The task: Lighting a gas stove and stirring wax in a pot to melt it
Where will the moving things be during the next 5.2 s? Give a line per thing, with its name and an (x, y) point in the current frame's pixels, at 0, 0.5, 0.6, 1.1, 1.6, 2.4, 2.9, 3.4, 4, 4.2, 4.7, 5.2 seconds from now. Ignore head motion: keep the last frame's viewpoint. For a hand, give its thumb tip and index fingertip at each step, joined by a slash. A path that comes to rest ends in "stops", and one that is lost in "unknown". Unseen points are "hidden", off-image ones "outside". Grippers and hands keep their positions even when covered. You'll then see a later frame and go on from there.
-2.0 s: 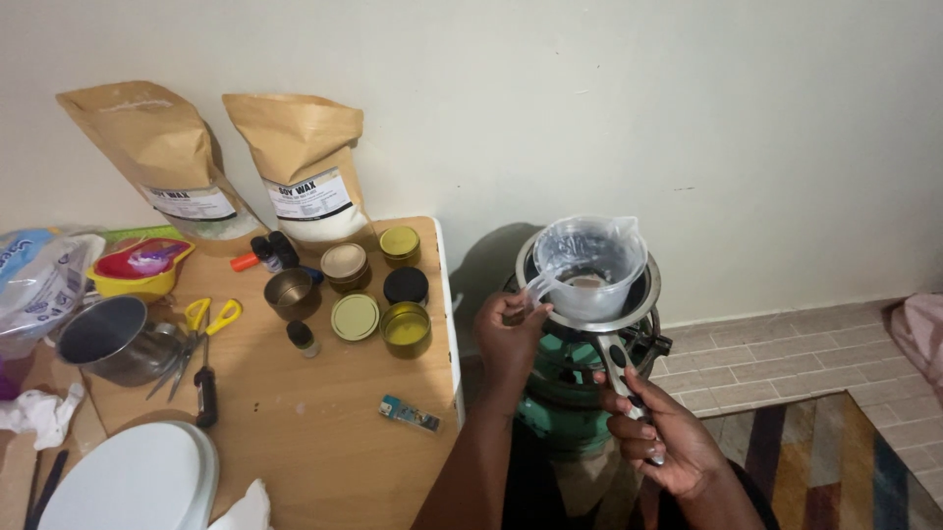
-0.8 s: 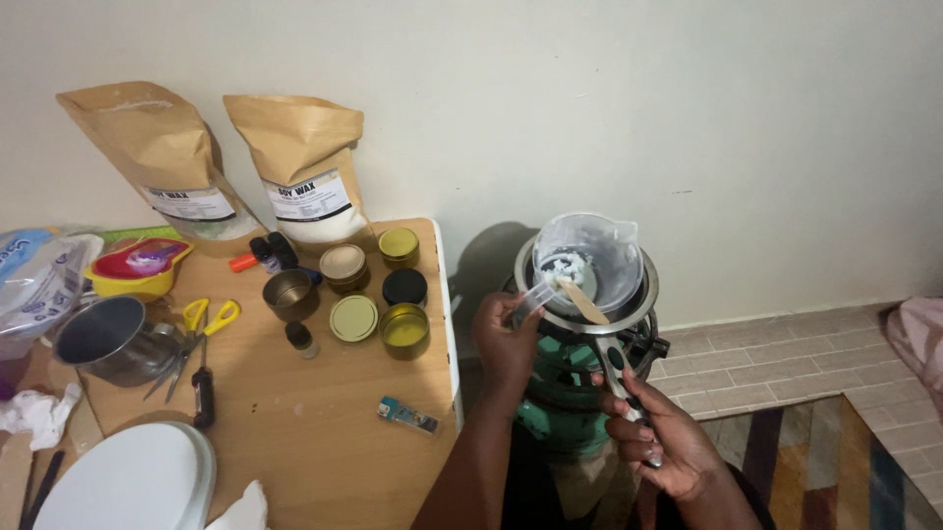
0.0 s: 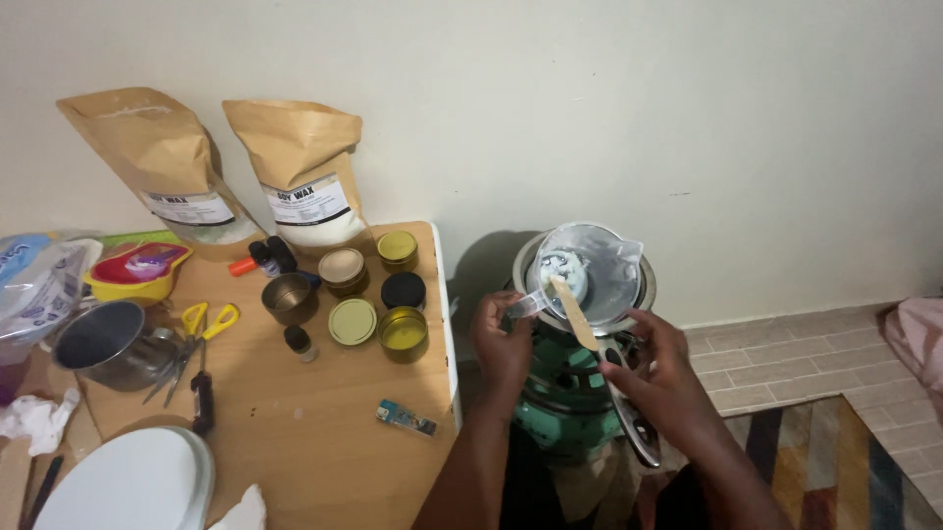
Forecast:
flat wooden stirring stick: (575, 314) (584, 304) (600, 292) (597, 300) (576, 304) (601, 283) (601, 287) (603, 278) (591, 294) (591, 295) (588, 273) (584, 278)
right hand: (605, 368)/(628, 316) (589, 304)/(579, 290) (608, 288)/(598, 277) (626, 282)/(604, 285) (599, 299)/(585, 292) (622, 291)/(611, 280) (617, 296)/(608, 288) (616, 290)/(607, 281) (608, 299)/(596, 291) (605, 300)/(592, 291) (608, 292)/(592, 284) (601, 289)/(586, 284)

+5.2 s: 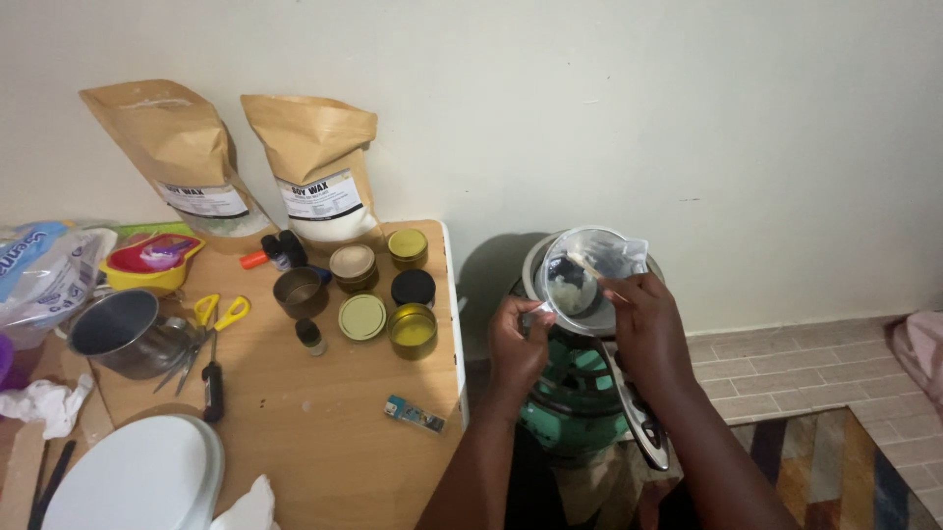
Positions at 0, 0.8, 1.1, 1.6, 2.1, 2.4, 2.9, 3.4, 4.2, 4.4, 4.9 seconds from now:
flat wooden stirring stick: (598, 278) (615, 297) (597, 279) (587, 283) (617, 275) (619, 287) (614, 302) (590, 289) (615, 280) (601, 289) (602, 297)
right hand: (615, 289)/(600, 284) (627, 298)/(610, 287) (604, 298)/(598, 287) (590, 303)/(590, 299) (627, 283)/(617, 280) (629, 284)/(627, 285) (647, 289)/(631, 291) (605, 297)/(595, 284) (638, 280)/(628, 273) (622, 284)/(612, 278) (628, 301)/(610, 294)

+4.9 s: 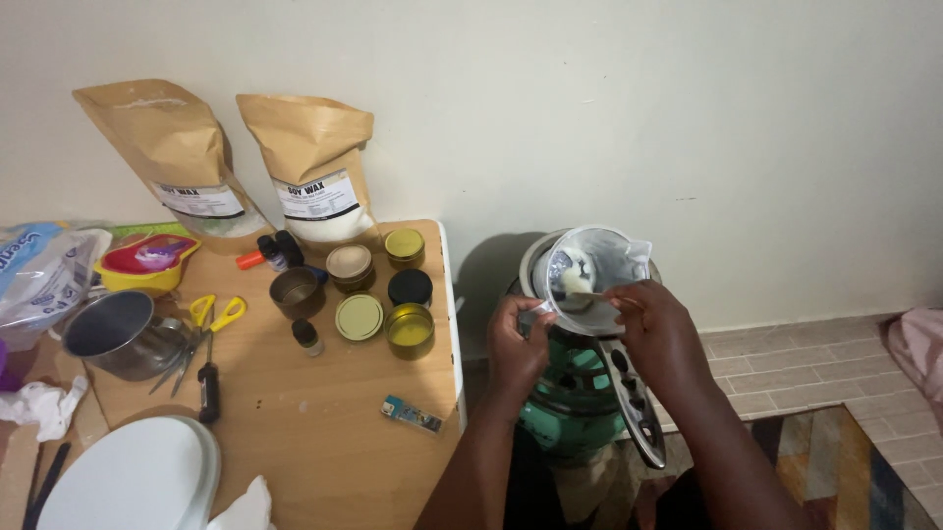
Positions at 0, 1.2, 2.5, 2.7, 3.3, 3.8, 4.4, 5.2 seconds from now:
flat wooden stirring stick: (598, 296) (601, 283) (610, 278) (606, 279) (595, 282) (605, 276) (605, 286) (614, 272)
right hand: (625, 300)/(607, 293) (609, 290)/(601, 283) (623, 287)/(620, 282) (611, 285)/(610, 281) (594, 288)/(594, 285) (613, 281)/(633, 272) (610, 291)/(629, 285) (621, 281)/(630, 267)

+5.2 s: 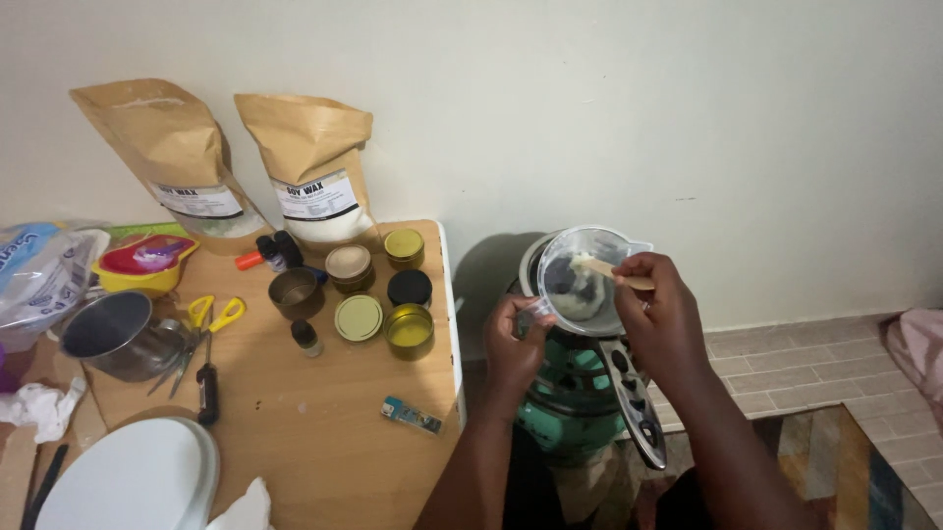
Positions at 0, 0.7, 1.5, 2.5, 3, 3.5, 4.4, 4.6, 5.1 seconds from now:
flat wooden stirring stick: (613, 272) (608, 286) (606, 287) (593, 303) (603, 286) (629, 278) (592, 294) (597, 302) (611, 285)
right hand: (621, 281)/(629, 267) (628, 269)/(628, 275) (634, 282)/(618, 277) (604, 304)/(597, 302) (602, 283)/(596, 280) (641, 281)/(633, 278) (607, 294)/(611, 292) (616, 300)/(623, 288) (630, 273)/(624, 278)

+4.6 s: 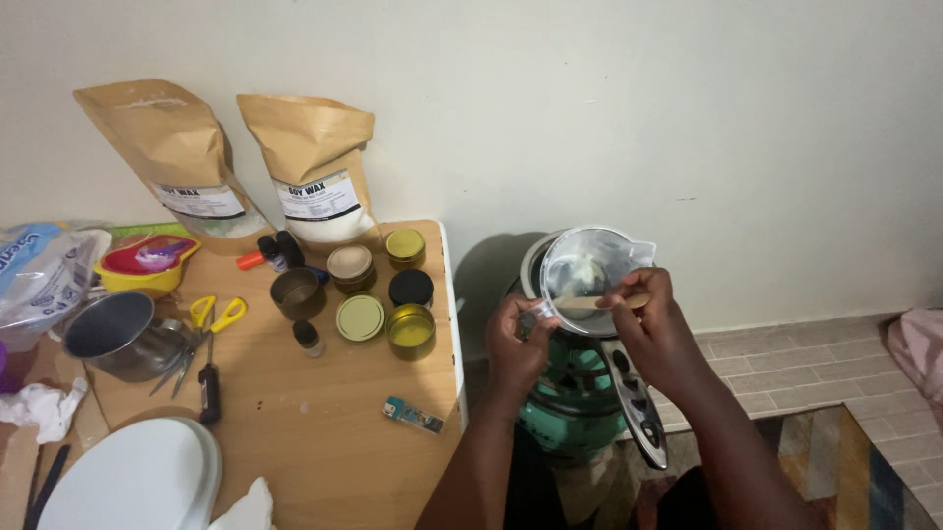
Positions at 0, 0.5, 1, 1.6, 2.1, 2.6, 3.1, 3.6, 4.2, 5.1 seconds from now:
flat wooden stirring stick: (598, 302) (612, 285) (620, 294) (612, 275) (607, 281) (595, 300) (594, 285) (617, 295) (606, 272) (606, 292)
right hand: (618, 300)/(625, 288) (632, 273)/(626, 278) (622, 289)/(626, 294) (612, 279)/(611, 278) (618, 283)/(610, 283) (606, 298)/(599, 296) (599, 294)/(595, 288) (628, 293)/(625, 294) (617, 272)/(616, 267) (613, 280)/(620, 280)

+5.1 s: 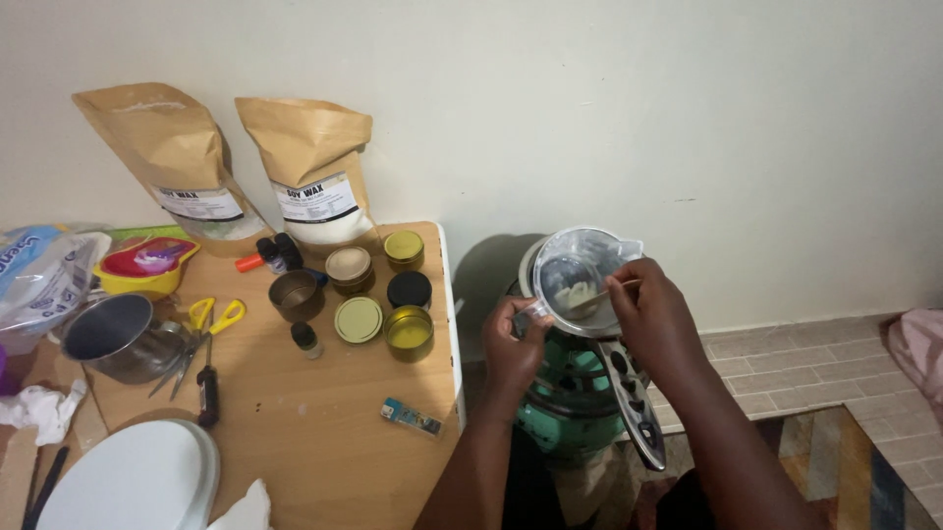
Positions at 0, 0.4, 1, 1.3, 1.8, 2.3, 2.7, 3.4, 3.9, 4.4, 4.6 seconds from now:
flat wooden stirring stick: (603, 293) (604, 276) (597, 293) (598, 298) (606, 277) (608, 285) (613, 278) (580, 289) (595, 299) (597, 275) (602, 274)
right hand: (609, 281)/(616, 281) (609, 273)/(618, 271) (590, 286)/(594, 287) (609, 281)/(613, 287) (615, 274)/(613, 274) (615, 283)/(611, 291) (618, 277)/(619, 281) (587, 288)/(591, 298) (606, 275)/(604, 281) (601, 279)/(600, 279) (614, 276)/(609, 272)

